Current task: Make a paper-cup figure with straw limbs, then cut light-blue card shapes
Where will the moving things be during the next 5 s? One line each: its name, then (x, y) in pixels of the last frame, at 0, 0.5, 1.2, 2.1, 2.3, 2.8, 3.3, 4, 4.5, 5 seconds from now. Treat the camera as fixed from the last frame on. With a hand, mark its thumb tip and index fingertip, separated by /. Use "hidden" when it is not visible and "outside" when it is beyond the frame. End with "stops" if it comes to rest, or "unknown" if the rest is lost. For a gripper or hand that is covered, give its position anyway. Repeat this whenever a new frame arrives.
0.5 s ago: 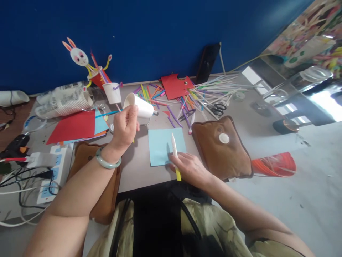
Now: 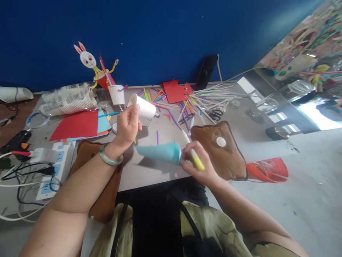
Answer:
white paper cup: (142, 108) (141, 107) (152, 124) (156, 130) (160, 126) (155, 129) stops
white and yellow marker: (192, 151) (191, 138) (162, 168) (169, 128) (177, 123) (172, 125) (169, 127) (168, 127) (168, 126) (174, 108)
light-blue card sheet: (160, 152) (163, 147) (169, 145) stops
purple straw piece: (158, 137) (158, 137) (147, 177) hidden hidden hidden hidden hidden hidden hidden
left hand: (137, 104)/(138, 119) (136, 102)/(137, 118) (154, 121)/(152, 131) (168, 142)/(162, 138) (176, 158)/(164, 154) (171, 171)/(165, 152) (170, 171)/(165, 151) (163, 152)/(155, 153) (154, 139)/(151, 140) (152, 140)/(153, 144)
right hand: (181, 158)/(184, 153) (180, 143)/(183, 138) (159, 174)/(157, 175) (166, 139)/(164, 136) (168, 132)/(168, 128) (164, 135)/(162, 131) (164, 136)/(161, 133) (166, 136)/(161, 132) (164, 136)/(161, 132) (167, 111)/(162, 108)

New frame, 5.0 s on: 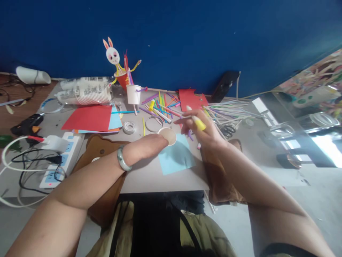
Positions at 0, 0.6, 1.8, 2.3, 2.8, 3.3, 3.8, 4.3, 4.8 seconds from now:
white paper cup: (167, 137) (166, 137) (170, 143) (170, 144) (170, 145) (170, 146) (168, 145) (166, 143) (165, 141)
white and yellow marker: (194, 119) (157, 118) (183, 131) (181, 132) (164, 113) (156, 124) (158, 124) (172, 121) (191, 134)
left hand: (162, 146)/(162, 150) (162, 145)/(164, 152) (163, 150)/(167, 152) (165, 152)/(167, 154) (162, 155)/(167, 156) (163, 155)/(165, 157) (159, 153)/(166, 154) (160, 152)/(164, 154) (162, 149)/(164, 154)
right hand: (187, 121)/(181, 117) (152, 120)/(159, 123) (181, 142)/(173, 134) (181, 144)/(171, 134) (162, 109)/(161, 119) (151, 125)/(159, 131) (154, 123)/(162, 131) (167, 119)/(171, 127) (187, 132)/(185, 139)

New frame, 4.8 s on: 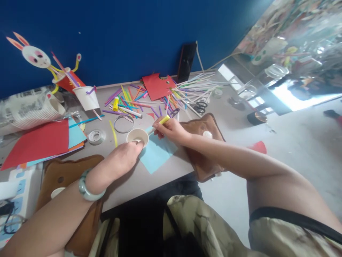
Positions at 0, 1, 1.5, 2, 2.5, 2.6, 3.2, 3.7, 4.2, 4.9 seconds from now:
white paper cup: (137, 139) (140, 146) (143, 149) (142, 146) (120, 120) (115, 116) (137, 124) (146, 105) (173, 85) (127, 94)
white and yellow marker: (159, 125) (154, 167) (148, 167) (160, 156) (164, 144) (163, 146) (161, 107) (173, 82) (195, 69) (93, 125)
left hand: (136, 149)/(140, 153) (140, 148)/(136, 153) (139, 150)/(138, 150) (143, 148)/(137, 153) (119, 118)/(119, 131) (119, 117)/(120, 125) (136, 134)/(139, 131) (143, 144)/(150, 137) (148, 165)/(147, 156) (147, 168)/(150, 155)
right hand: (152, 124)/(156, 131) (150, 173)/(147, 165) (144, 171)/(143, 163) (159, 162)/(157, 156) (167, 155)/(158, 153) (167, 158)/(157, 155) (146, 132)/(149, 121) (164, 103)/(162, 102) (181, 84)/(181, 82) (103, 143)/(98, 139)

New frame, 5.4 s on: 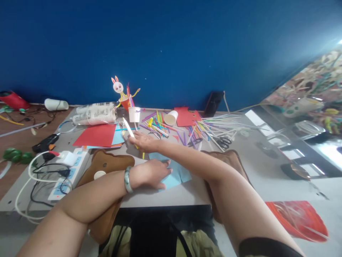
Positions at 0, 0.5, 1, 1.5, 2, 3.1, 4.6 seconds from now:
white and yellow marker: (130, 132) (179, 136) (177, 141) (175, 142) (175, 142) (187, 148) (182, 152)
clear round tape spool: (127, 136) (168, 147) (169, 154) stops
left hand: (165, 186)/(170, 172) (167, 190)/(169, 175) (167, 190)/(167, 174) (166, 194)/(169, 173) (165, 194)/(169, 173) (165, 192)/(170, 169) (163, 191)/(170, 171)
right hand: (136, 146)/(130, 143) (171, 154)/(174, 146) (174, 160)/(174, 153) (174, 160)/(174, 153) (174, 160)/(173, 154) (181, 148)/(180, 148) (177, 152)/(178, 152)

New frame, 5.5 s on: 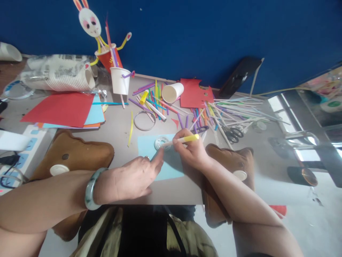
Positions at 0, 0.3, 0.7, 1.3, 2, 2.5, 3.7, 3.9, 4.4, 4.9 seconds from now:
white and yellow marker: (180, 141) (179, 143) (170, 148) (175, 130) (184, 127) (177, 128) (178, 127) (178, 127) (177, 128) (176, 129)
right hand: (174, 139)/(175, 142) (171, 143)/(171, 143) (165, 145)/(168, 148) (169, 130)/(175, 137) (174, 142)/(172, 137) (170, 147)/(167, 137) (176, 148)/(168, 138) stops

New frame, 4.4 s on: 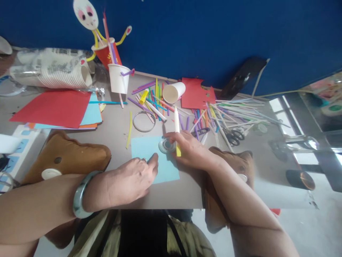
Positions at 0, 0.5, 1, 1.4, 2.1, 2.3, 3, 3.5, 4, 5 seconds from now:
white and yellow marker: (177, 131) (177, 131) (177, 131) (177, 131) (217, 135) (217, 136) (187, 142) (185, 144) (186, 140) (179, 147)
left hand: (148, 184)/(159, 168) (156, 181)/(157, 167) (166, 153)/(168, 140) (169, 153)/(169, 138) (165, 152)/(168, 135) (165, 151)/(168, 133) (166, 152)/(167, 135) (166, 152)/(167, 137) stops
right hand: (176, 152)/(167, 142) (177, 151)/(167, 143) (175, 151)/(171, 145) (174, 152)/(170, 143) (207, 130)/(196, 117) (205, 132)/(200, 130) (181, 142)/(181, 144) (177, 143)/(178, 146) (177, 140)/(179, 144) (172, 145)/(172, 148)

